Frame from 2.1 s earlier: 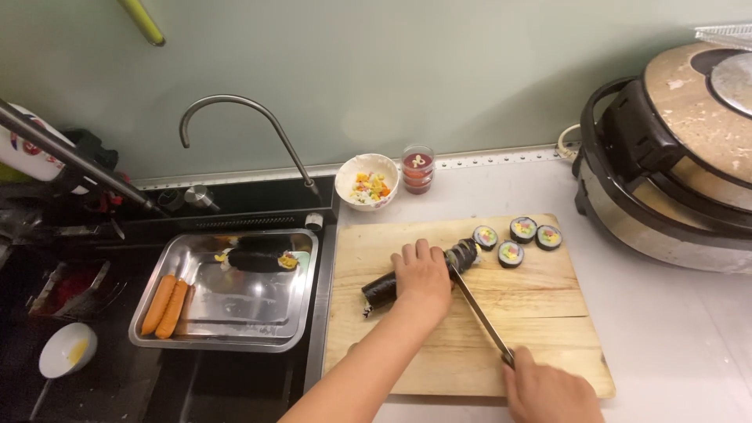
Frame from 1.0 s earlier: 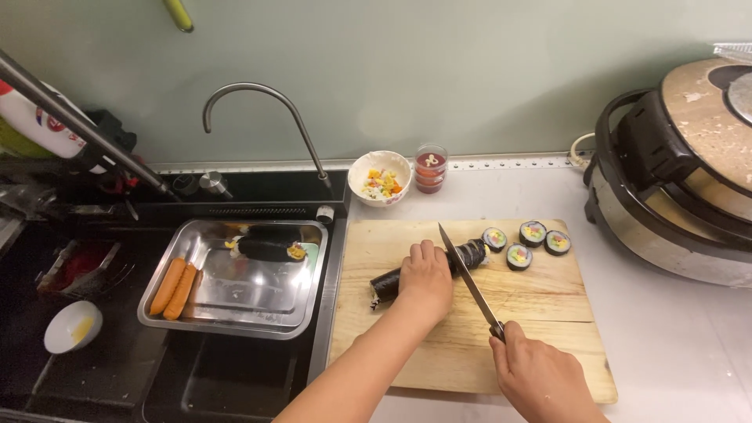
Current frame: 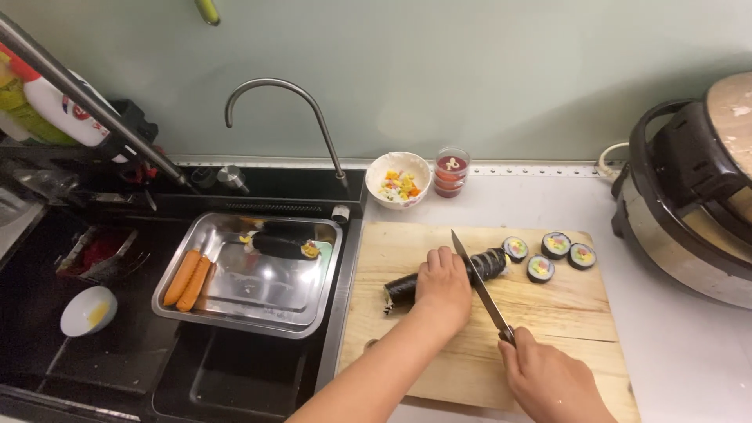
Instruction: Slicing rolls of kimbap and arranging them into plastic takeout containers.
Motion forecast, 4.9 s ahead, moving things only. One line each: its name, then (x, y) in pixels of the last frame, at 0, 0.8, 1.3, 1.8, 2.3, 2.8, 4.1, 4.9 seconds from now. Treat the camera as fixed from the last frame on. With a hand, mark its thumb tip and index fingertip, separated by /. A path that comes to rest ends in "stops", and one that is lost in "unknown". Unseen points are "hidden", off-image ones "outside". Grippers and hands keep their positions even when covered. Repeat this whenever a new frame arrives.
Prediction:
kitchen knife with black handle: (484, 294) (478, 288) (494, 284) (479, 289) (460, 260) (458, 262) (485, 290) (465, 290)
left hand: (455, 283)/(447, 260) (462, 302)/(450, 265) (455, 297)/(442, 248) (455, 294)/(439, 258) (451, 288)/(442, 259) (449, 285)/(442, 259) (452, 292)/(435, 258) (447, 294)/(428, 265)
right hand: (501, 338)/(516, 344) (497, 332)/(514, 342) (512, 338)/(522, 356) (499, 344)/(517, 349) (475, 306)/(492, 315) (475, 307)/(491, 322) (503, 344)/(517, 365) (490, 346)/(511, 353)

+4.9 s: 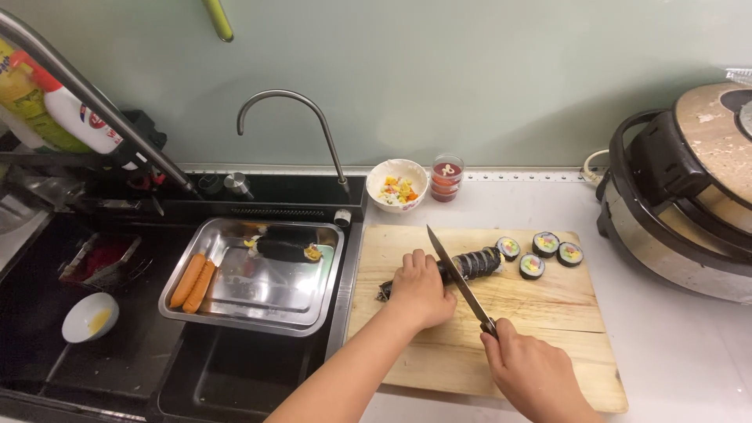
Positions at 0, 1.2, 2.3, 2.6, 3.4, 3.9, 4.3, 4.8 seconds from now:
kitchen knife with black handle: (462, 286) (461, 295) (464, 281) (458, 292) (454, 290) (448, 285) (471, 327) (469, 290)
left hand: (445, 291)/(426, 264) (435, 287)/(424, 264) (434, 293)/(422, 261) (433, 290)/(418, 259) (435, 287)/(420, 261) (426, 285)/(419, 258) (436, 288)/(417, 258) (436, 299)/(422, 267)
right hand: (486, 337)/(506, 344) (477, 335)/(494, 340) (484, 331)/(503, 341) (477, 342)/(499, 351) (466, 334)/(486, 339) (462, 327)/(481, 331) (491, 375)/(511, 380) (485, 337)/(500, 360)

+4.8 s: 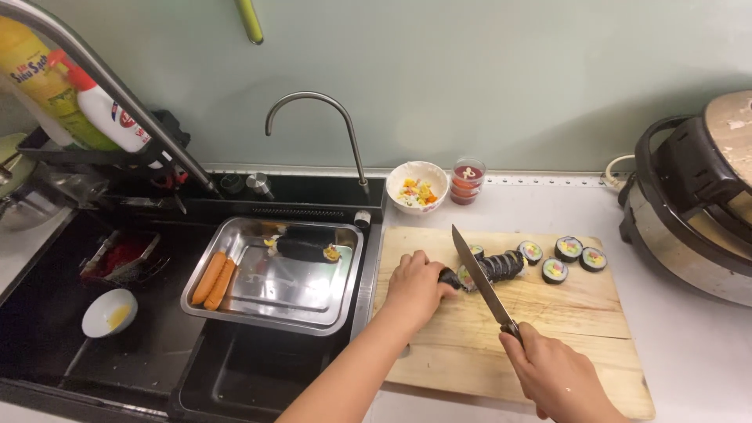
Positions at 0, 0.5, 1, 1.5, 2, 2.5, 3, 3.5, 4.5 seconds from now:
kitchen knife with black handle: (485, 289) (469, 287) (462, 286) (464, 293) (464, 292) (452, 282) (465, 304) (466, 301) (457, 299)
left hand: (451, 298)/(437, 267) (444, 301)/(433, 256) (446, 296)/(431, 268) (447, 296)/(432, 269) (438, 297)/(431, 268) (438, 297)/(431, 270) (447, 300)/(429, 270) (439, 294)/(426, 271) (433, 298)/(421, 273)
right hand: (502, 336)/(517, 359) (490, 338)/(512, 347) (479, 333)/(500, 341) (481, 341)/(501, 346) (480, 339)/(499, 342) (468, 325)/(487, 331) (485, 352)/(505, 357) (491, 352)/(511, 359) (480, 350)/(503, 355)

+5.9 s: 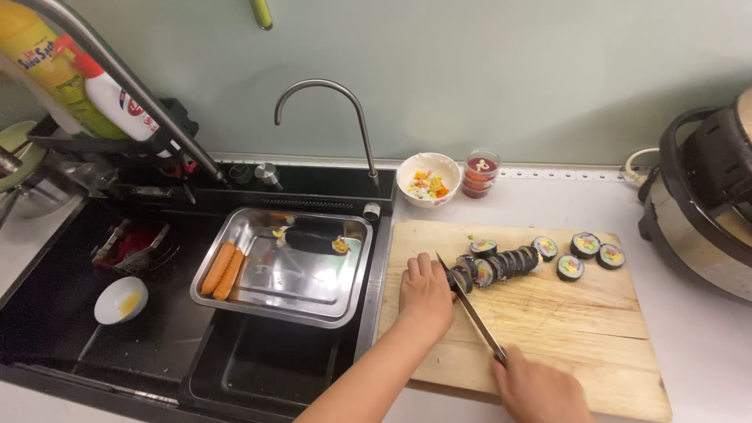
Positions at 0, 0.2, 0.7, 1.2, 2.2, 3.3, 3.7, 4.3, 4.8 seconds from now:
kitchen knife with black handle: (472, 313) (466, 304) (463, 285) (446, 269) (441, 268) (458, 288) (449, 294) stops
long seaweed kimbap roll: (435, 281) (430, 279) (433, 279) (431, 277) (428, 277) (426, 276) (422, 276) stops
left hand: (447, 296)/(430, 265) (450, 299)/(431, 261) (442, 298)/(426, 261) (437, 292)/(427, 267) (435, 287)/(426, 259) (427, 297)/(417, 251) (428, 293)/(415, 265) (431, 292)/(417, 262) (421, 288)/(415, 259)
right hand: (493, 359)/(514, 365) (492, 354)/(512, 361) (483, 338)/(504, 345) (458, 315)/(477, 323) (457, 316)/(475, 324) (473, 341)/(489, 358) (463, 345)/(484, 352) (459, 341)/(479, 350) (455, 337)/(475, 343)

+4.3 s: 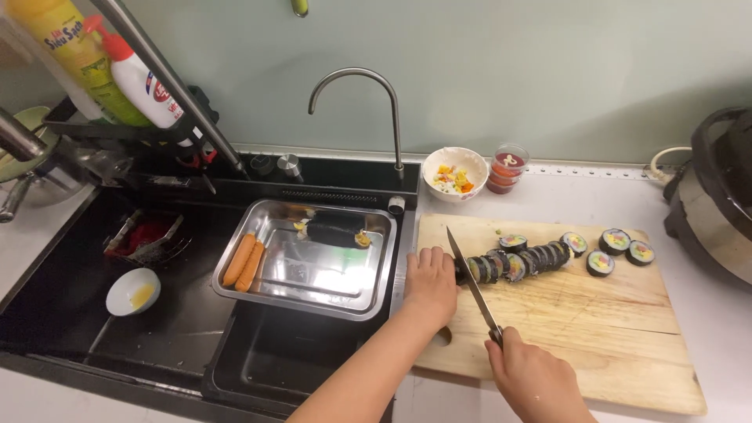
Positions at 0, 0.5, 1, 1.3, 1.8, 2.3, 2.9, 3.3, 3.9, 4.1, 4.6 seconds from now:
kitchen knife with black handle: (475, 290) (471, 287) (487, 316) (471, 292) (491, 284) (471, 290) (464, 289) (467, 293) (459, 283) (450, 268) (457, 287)
right hand: (487, 337)/(507, 346) (483, 333)/(502, 339) (502, 364)/(523, 370) (488, 344)/(507, 357) (502, 338)/(514, 356) (489, 340)/(509, 352) (478, 337)/(499, 344) (479, 343)/(501, 349) (474, 334)/(493, 341) (464, 318)/(484, 326) (472, 337)/(492, 345)

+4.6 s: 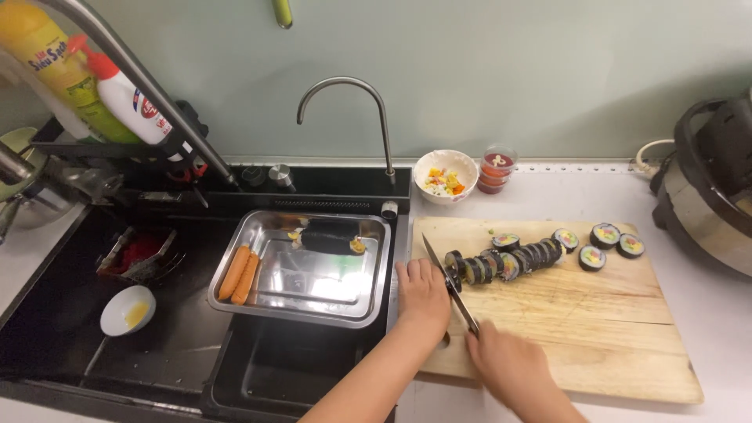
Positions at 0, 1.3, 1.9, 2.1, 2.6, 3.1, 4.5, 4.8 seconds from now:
kitchen knife with black handle: (452, 289) (473, 298) (458, 303) (456, 298) (458, 303) (454, 302) (460, 310) (490, 243)
long seaweed kimbap roll: (437, 281) (436, 289) (434, 286) (434, 285) (435, 284) (434, 287) (425, 286) (426, 292)
left hand: (438, 291)/(427, 264) (446, 303)/(432, 276) (447, 304)/(429, 278) (447, 301)/(426, 276) (447, 302)/(426, 272) (447, 302)/(426, 273) (440, 304)/(417, 275) (431, 318)/(407, 272)
right hand: (470, 338)/(490, 345) (492, 350)/(510, 367) (478, 354)/(499, 359) (472, 351)/(492, 359) (475, 357)/(497, 364) (471, 352)/(492, 359) (488, 357)/(507, 361) (522, 296)/(537, 297)

